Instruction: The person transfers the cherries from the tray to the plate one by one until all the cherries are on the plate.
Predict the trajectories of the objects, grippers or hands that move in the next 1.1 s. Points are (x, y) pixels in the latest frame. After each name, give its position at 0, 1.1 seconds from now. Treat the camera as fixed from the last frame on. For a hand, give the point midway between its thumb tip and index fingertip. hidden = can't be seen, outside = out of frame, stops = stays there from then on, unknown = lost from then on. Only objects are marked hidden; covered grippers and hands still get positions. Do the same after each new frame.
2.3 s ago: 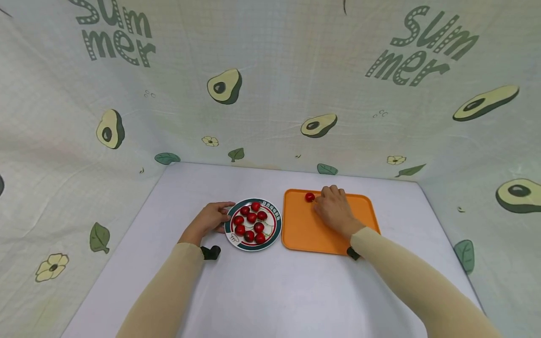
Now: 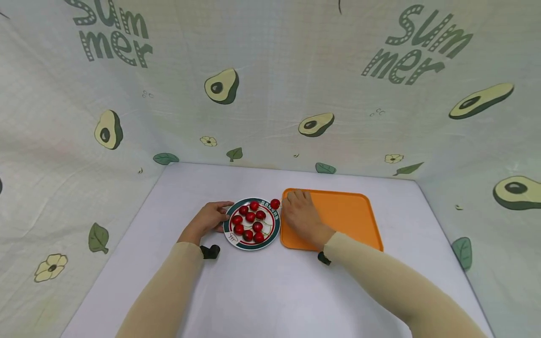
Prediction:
red cherry: (275, 204) (268, 214)
right hand: (289, 211) (274, 222)

